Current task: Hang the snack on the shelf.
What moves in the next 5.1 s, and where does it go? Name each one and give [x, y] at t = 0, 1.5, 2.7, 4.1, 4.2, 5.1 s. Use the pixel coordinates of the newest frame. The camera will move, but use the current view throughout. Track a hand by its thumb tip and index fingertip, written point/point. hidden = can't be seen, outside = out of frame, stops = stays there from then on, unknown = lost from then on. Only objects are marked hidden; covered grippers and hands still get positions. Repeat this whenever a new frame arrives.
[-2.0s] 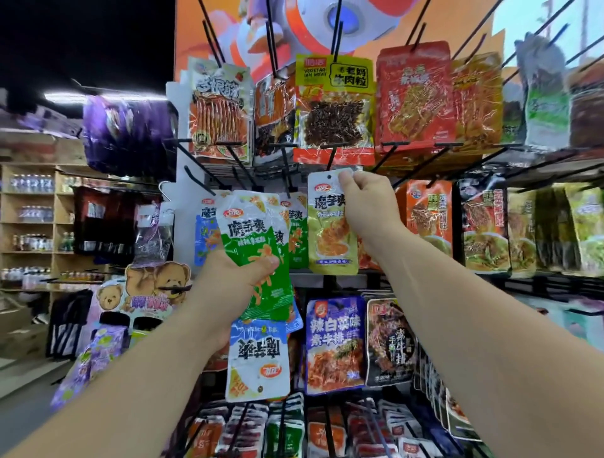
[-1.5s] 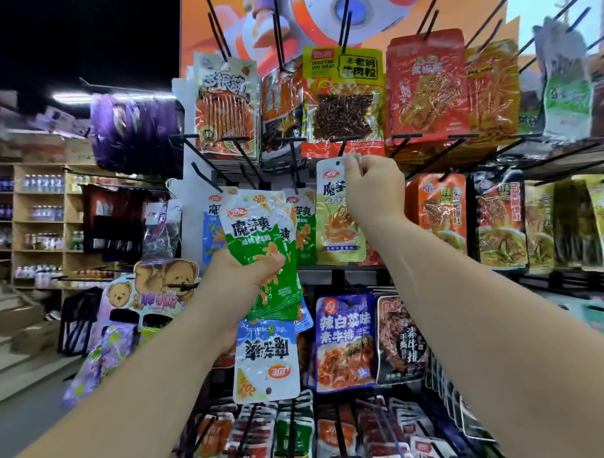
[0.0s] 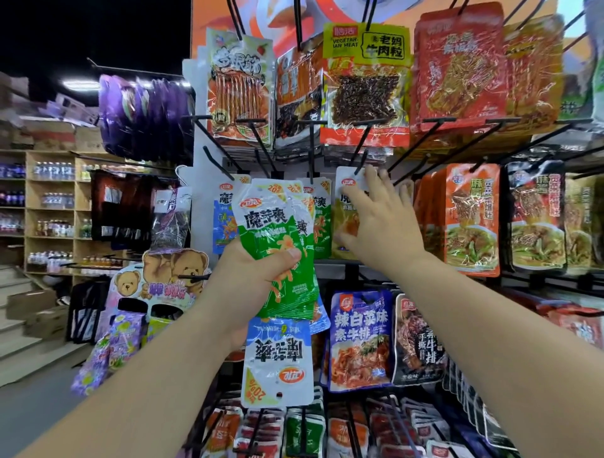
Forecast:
yellow konjac snack packet: [346, 217] [336, 236] stops
green konjac snack packet: [277, 250] outside [337, 255] [310, 202] [312, 203] [308, 218]
green konjac snack packet: hidden outside [248, 272] [234, 257] stops
green konjac snack packet: hidden hidden [193, 225] [197, 209] stops
blue konjac snack packet: [278, 359] outside [236, 372] [214, 337] stops
left hand: [296, 247]/[284, 251] outside [242, 237]/[217, 216] [225, 235]/[216, 213] stops
right hand: [335, 232]/[344, 188] outside [345, 183]/[343, 217] [320, 152]/[334, 173] [323, 155]/[335, 175] [306, 248]/[297, 192]

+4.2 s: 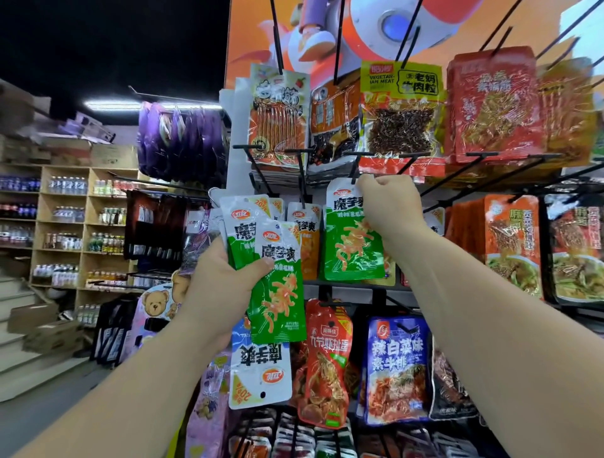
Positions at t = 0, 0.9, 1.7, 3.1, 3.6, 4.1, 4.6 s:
green konjac snack packet: [353, 229] [342, 242] [343, 215] hidden hidden hidden hidden
green konjac snack packet: [278, 281] [278, 283] [290, 294] [361, 231] [359, 230] [359, 231] [354, 240]
green konjac snack packet: [243, 235] [244, 236] [253, 239] [268, 255] stops
blue konjac snack packet: [260, 364] [258, 368] [269, 379] [264, 352] stops
left hand: [269, 260]/[264, 238] [270, 259]/[264, 238] [281, 262]/[272, 238] [279, 252]/[272, 233] stops
right hand: [364, 183]/[380, 204] [340, 272]/[331, 217] [283, 230]/[311, 247] [373, 179]/[378, 197] [367, 173]/[375, 191] [363, 172]/[372, 192] [359, 187]/[376, 195]

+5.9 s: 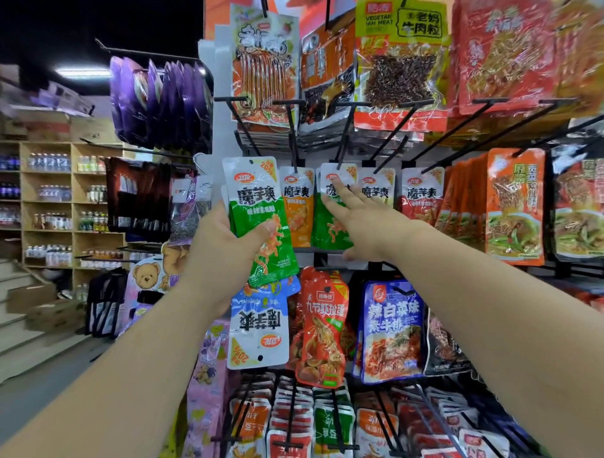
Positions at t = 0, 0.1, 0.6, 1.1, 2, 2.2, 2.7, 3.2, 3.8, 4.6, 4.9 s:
green konjac snack packet: [333, 208] [331, 207] [340, 194] [340, 194] hidden hidden hidden hidden hidden hidden hidden
green konjac snack packet: [260, 222] [260, 222] [240, 204] [258, 227] [317, 222] [319, 221] [357, 227] [342, 206] [344, 191] [335, 206] [330, 207]
blue konjac snack packet: [259, 325] [258, 325] [263, 293] [275, 295] [303, 299] [300, 289] [257, 232] [254, 241] stops
green konjac snack packet: hidden hidden hidden hidden hidden hidden [248, 159] [249, 169] stops
left hand: [274, 222]/[267, 200] [274, 223]/[267, 203] [255, 204]/[246, 192] [280, 230]/[264, 211] [285, 215]/[298, 204] [283, 211]/[293, 204] [247, 194]/[249, 184] [245, 204]/[248, 196] [248, 205]/[253, 197] stops
right hand: [344, 253]/[323, 191] [340, 250]/[324, 192] [290, 199]/[292, 183] [324, 235]/[315, 222] [311, 184]/[328, 177] [325, 183]/[336, 177] [359, 165]/[364, 194] [356, 147]/[370, 176] [359, 134]/[373, 158] [343, 184]/[359, 180] [324, 231]/[321, 183]

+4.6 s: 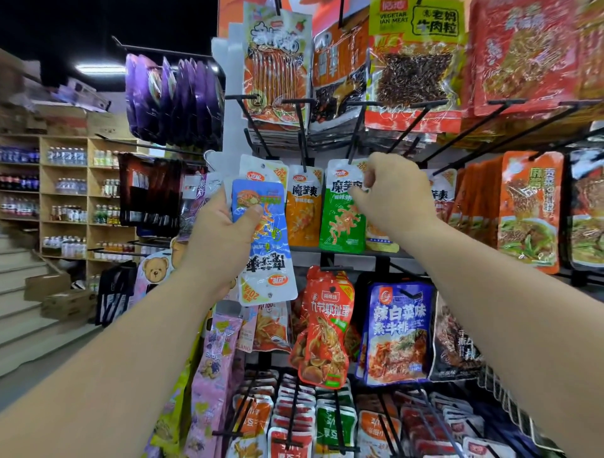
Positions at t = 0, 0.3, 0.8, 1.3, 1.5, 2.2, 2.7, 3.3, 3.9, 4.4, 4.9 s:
green konjac snack packet: [343, 207] [338, 207] [327, 222] stops
blue konjac snack packet: [263, 242] [262, 242] [253, 226] [179, 290] [145, 358] outside outside [188, 338] [255, 185] [250, 177] [253, 190]
green konjac snack packet: [263, 170] [261, 169] [237, 153] [145, 199] [114, 262] outside [122, 457] [129, 330] [201, 263] [192, 258] [192, 263]
blue konjac snack packet: hidden hidden hidden hidden hidden outside [67, 456] [96, 317] [170, 267] [157, 258] [156, 262]
left hand: [258, 205]/[264, 195] [256, 205]/[261, 197] [242, 191]/[245, 181] [164, 245]/[157, 229] [132, 314]/[128, 292] outside/[155, 455] outside/[132, 448] [126, 347]/[135, 317] [207, 271]/[215, 248] [198, 269]/[194, 240] [196, 275]/[191, 242]
right hand: [352, 185]/[368, 181] [332, 231]/[330, 183] [302, 176]/[312, 179] [163, 328]/[197, 304] [142, 393]/[156, 368] outside outside [196, 295]/[205, 308] [264, 125]/[268, 150] [263, 125]/[266, 138] [267, 141]/[269, 155]

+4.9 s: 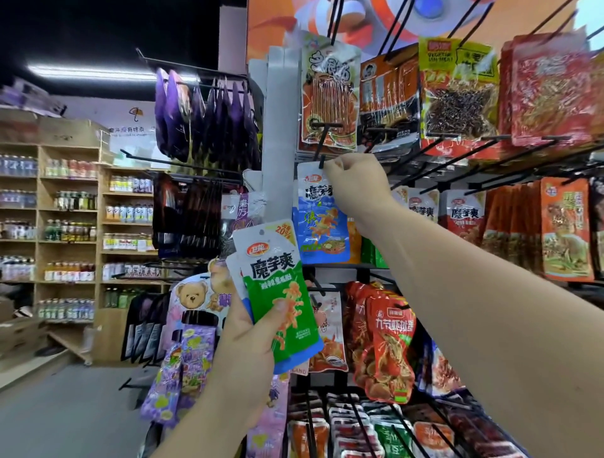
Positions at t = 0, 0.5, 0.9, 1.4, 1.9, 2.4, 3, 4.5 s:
blue konjac snack packet: [322, 212] [316, 216] [307, 219] [318, 239] hidden hidden hidden hidden
green konjac snack packet: [278, 290] [280, 290] [280, 291] [275, 257] [421, 229] [432, 213] [431, 217] [400, 214]
blue konjac snack packet: [242, 291] [243, 289] [244, 287] [236, 258] [326, 226] [349, 242] [351, 246] [337, 227]
left hand: [284, 301]/[275, 267] [285, 300]/[282, 272] [284, 301]/[285, 275] [280, 266]/[274, 238] [329, 218]/[328, 211] [345, 233]/[346, 233] [348, 236]/[352, 225] [337, 211]/[340, 205]
right hand: [332, 165]/[346, 180] [314, 229]/[318, 196] [298, 240]/[296, 192] [307, 185]/[305, 225] [427, 177]/[417, 199] [427, 166]/[451, 199] [429, 176]/[459, 188] [347, 161]/[356, 186]

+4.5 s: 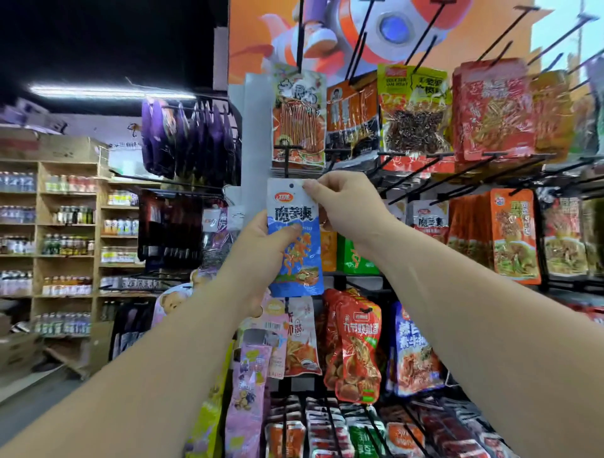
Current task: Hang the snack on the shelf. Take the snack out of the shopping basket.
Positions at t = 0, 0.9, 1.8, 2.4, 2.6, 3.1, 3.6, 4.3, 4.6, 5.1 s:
blue konjac snack packet: [294, 238] [291, 220] [290, 229] [286, 232] [283, 234] [284, 233] [294, 238] hidden hidden hidden
left hand: [298, 223]/[301, 218] [280, 167]/[276, 185] [276, 215]/[270, 228] [304, 285]/[291, 314] [305, 285]/[289, 313] [305, 285]/[291, 313] [297, 288]/[294, 280] outside unknown
right hand: [306, 179]/[314, 201] [305, 167]/[314, 187] [294, 242]/[292, 202] [288, 247]/[278, 209] [286, 254]/[274, 217] [302, 261]/[273, 234] [344, 308]/[323, 266] outside outside unknown

